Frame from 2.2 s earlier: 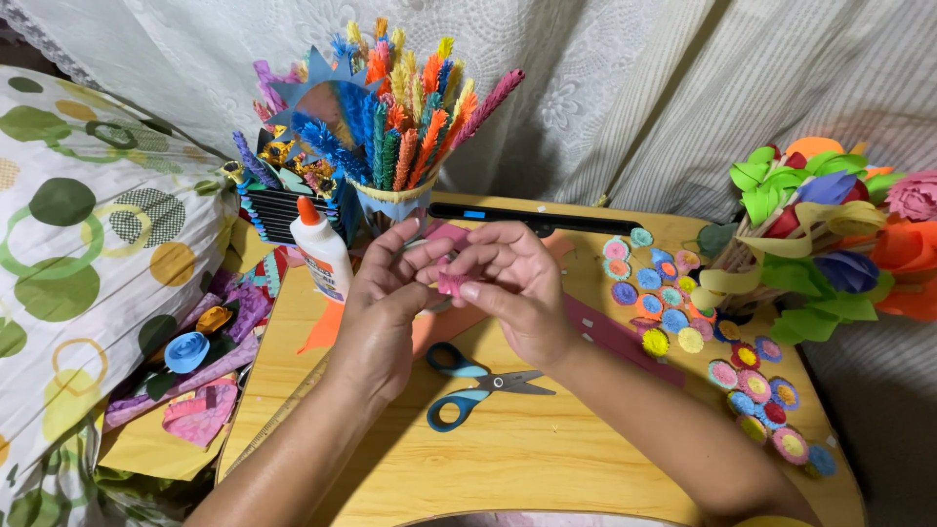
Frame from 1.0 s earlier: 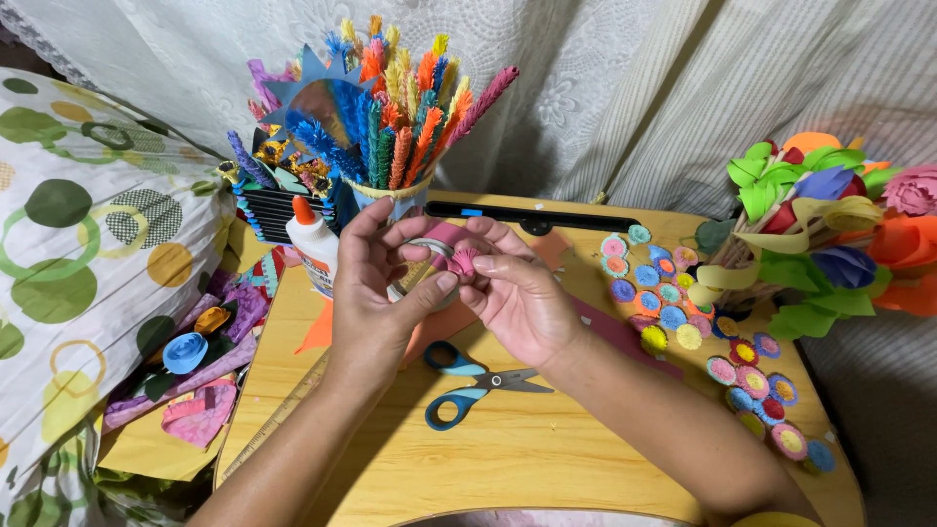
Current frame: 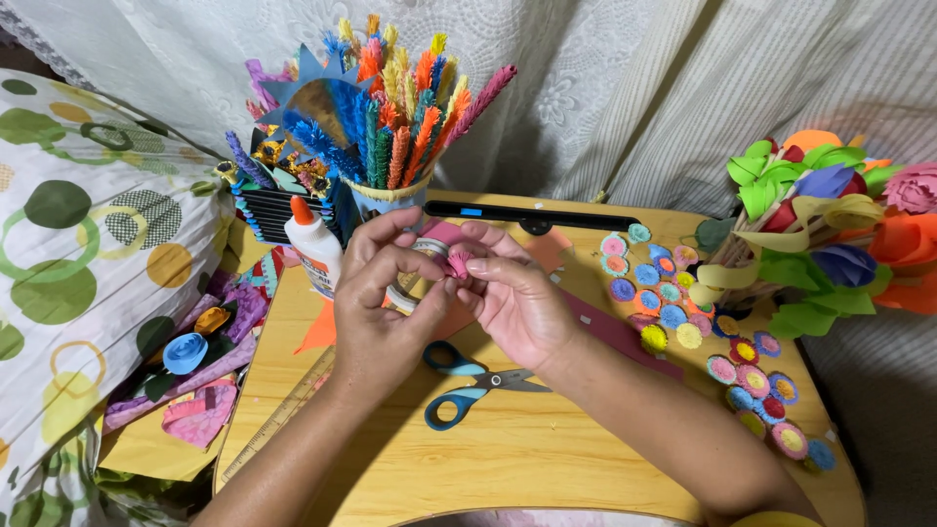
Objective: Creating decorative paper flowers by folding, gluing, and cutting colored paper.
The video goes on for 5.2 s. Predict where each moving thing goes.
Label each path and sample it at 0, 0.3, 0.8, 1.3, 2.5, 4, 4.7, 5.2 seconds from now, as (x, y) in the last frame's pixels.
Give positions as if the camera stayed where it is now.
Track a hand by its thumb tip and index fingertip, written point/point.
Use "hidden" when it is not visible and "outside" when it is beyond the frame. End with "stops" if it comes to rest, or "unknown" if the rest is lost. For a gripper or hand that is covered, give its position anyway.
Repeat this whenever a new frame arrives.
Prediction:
small rolled pink paper flower: (460, 261) (459, 261) (465, 259) (472, 253) (470, 251) (460, 281) (457, 283) (455, 288)
left hand: (455, 278)/(437, 276) (454, 277)/(446, 270) (456, 284)/(454, 267) (454, 289)/(459, 262) (318, 229)/(288, 196) (436, 302)/(404, 229) (452, 295)/(447, 240) (450, 292)/(456, 251)
right hand: (472, 262)/(463, 227) (469, 265)/(463, 228) (478, 258)/(467, 226) (484, 255)/(476, 220) (486, 251)/(478, 216) (473, 281)/(472, 202) (451, 299)/(470, 191) (452, 300)/(469, 189)

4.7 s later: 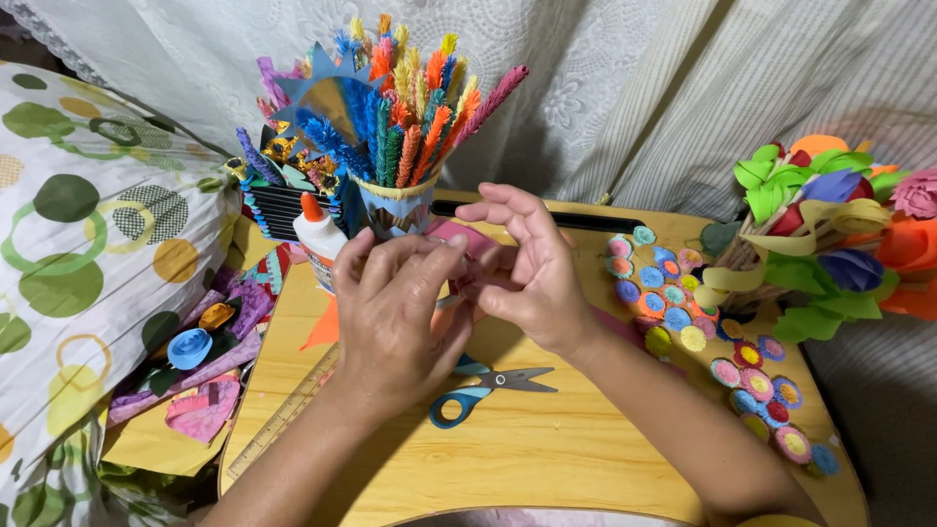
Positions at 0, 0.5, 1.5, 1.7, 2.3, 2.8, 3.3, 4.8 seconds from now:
left hand: (464, 290)/(462, 234) (463, 286)/(470, 245) (466, 291)/(450, 254) (473, 300)/(441, 238) (445, 282)/(402, 216) (451, 282)/(398, 216) (440, 282)/(396, 213) (425, 289)/(398, 211)
right hand: (462, 294)/(483, 187) (463, 295)/(481, 185) (472, 297)/(457, 200) (475, 283)/(460, 195) (470, 275)/(505, 183) (458, 286)/(495, 203) (460, 278)/(488, 194) (458, 276)/(481, 195)

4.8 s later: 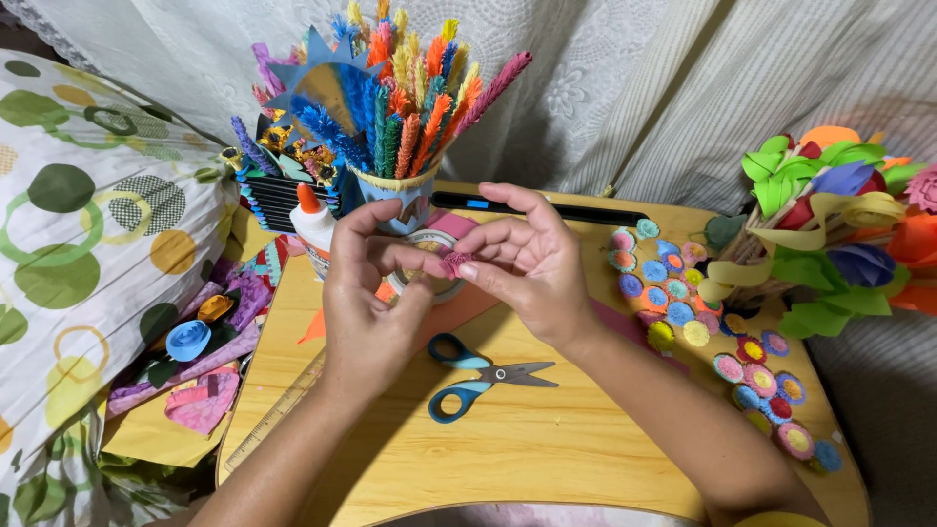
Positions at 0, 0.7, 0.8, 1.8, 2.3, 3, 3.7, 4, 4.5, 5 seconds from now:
small rolled pink paper flower: (455, 262) (460, 257) (460, 256) (470, 244) (472, 241) (483, 241) (471, 262) (475, 253) (485, 257) (483, 249)
left hand: (425, 283)/(398, 203) (429, 294)/(391, 195) (428, 295)/(390, 194) (443, 290)/(389, 182) (449, 301)/(421, 213) (443, 267)/(417, 214) (466, 275)/(442, 238) (473, 281)/(439, 238) (452, 272)/(434, 303) (454, 273)/(440, 304)
right hand: (459, 270)/(482, 186) (461, 268)/(489, 194) (460, 269)/(488, 200) (475, 241)/(486, 192) (481, 243)/(492, 202) (495, 240)/(485, 186) (475, 273)/(482, 193) (473, 270)/(516, 178) (486, 264)/(517, 228) (490, 246)/(498, 161)

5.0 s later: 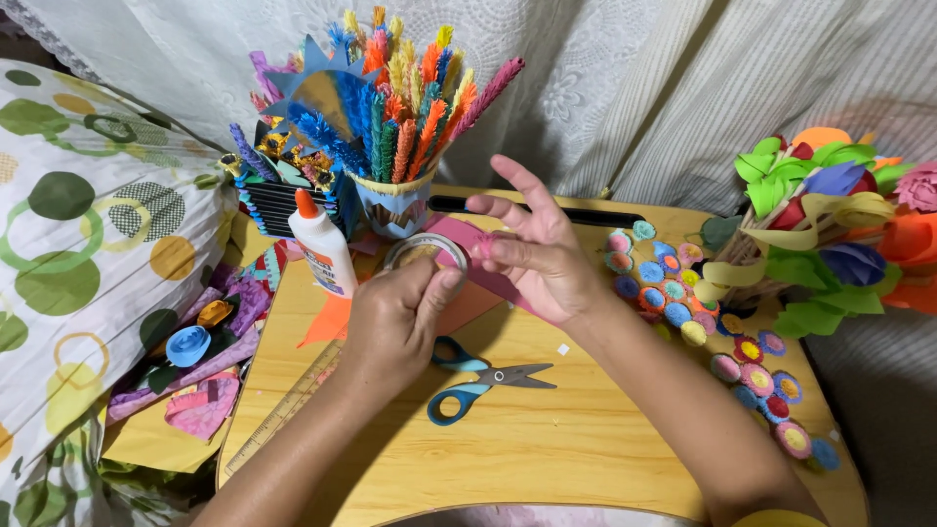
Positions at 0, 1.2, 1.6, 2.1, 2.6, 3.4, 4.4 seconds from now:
small rolled pink paper flower: (482, 250) (468, 253) (474, 251) (457, 271) (443, 264) (450, 256) (451, 261)
left hand: (453, 274)/(440, 305) (458, 274)/(435, 290) (413, 264)/(417, 286) (460, 284)/(429, 228) (448, 275)/(406, 225) (448, 275)/(417, 225) (442, 279)/(417, 225)
right hand: (489, 247)/(496, 164) (471, 254)/(484, 187) (472, 268)/(495, 167) (463, 275)/(464, 203) (456, 275)/(449, 241) (460, 264)/(463, 249) (452, 274)/(456, 258)

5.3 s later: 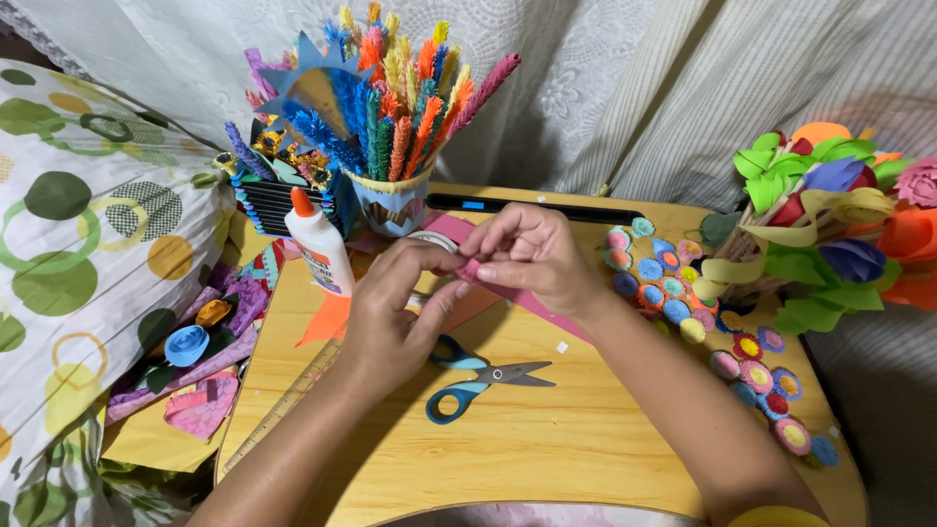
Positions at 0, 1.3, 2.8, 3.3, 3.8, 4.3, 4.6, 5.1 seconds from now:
small rolled pink paper flower: (468, 269) (460, 278) (459, 259) (513, 204) (473, 246) (560, 251) (580, 269) (584, 267)
left hand: (471, 279)/(463, 262) (459, 282)/(458, 261) (448, 270)/(437, 245) (459, 279)/(460, 268) (464, 279)/(442, 295) (474, 299)/(453, 303) (476, 315)/(462, 320) (476, 318)/(462, 317)
right hand: (477, 276)/(482, 251) (463, 300)/(474, 191) (455, 282)/(461, 222) (505, 221)/(521, 171) (468, 258)/(472, 247) (559, 253)/(552, 234) (577, 279)/(572, 260) (588, 264)/(578, 260)

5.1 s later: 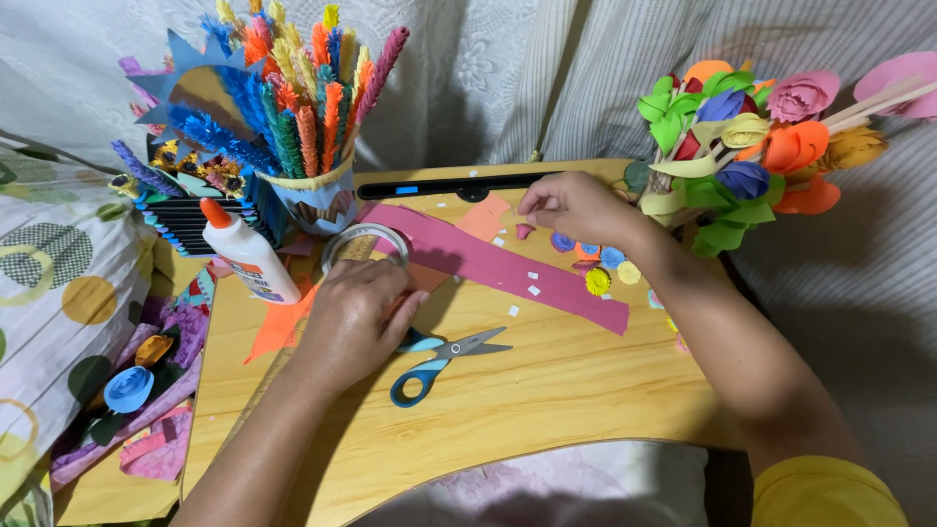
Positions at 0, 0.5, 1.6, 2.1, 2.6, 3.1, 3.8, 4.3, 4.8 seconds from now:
small rolled pink paper flower: (524, 230) (525, 231) (537, 244) stops
left hand: (424, 295)/(410, 298) (422, 293)/(410, 298) (410, 301)/(403, 289) (402, 300)/(406, 284) (415, 306)/(411, 276) (415, 308)/(412, 278) (421, 311)/(414, 278) (463, 330)/(450, 290) (473, 338)/(461, 303)
right hand: (526, 226)/(517, 224) (536, 229)/(527, 232) (624, 248)/(610, 235) (474, 372)/(462, 323) (507, 344)/(526, 280) (532, 346)/(559, 285) (506, 372)/(520, 303) (499, 396)/(514, 324) (488, 415)/(482, 332)

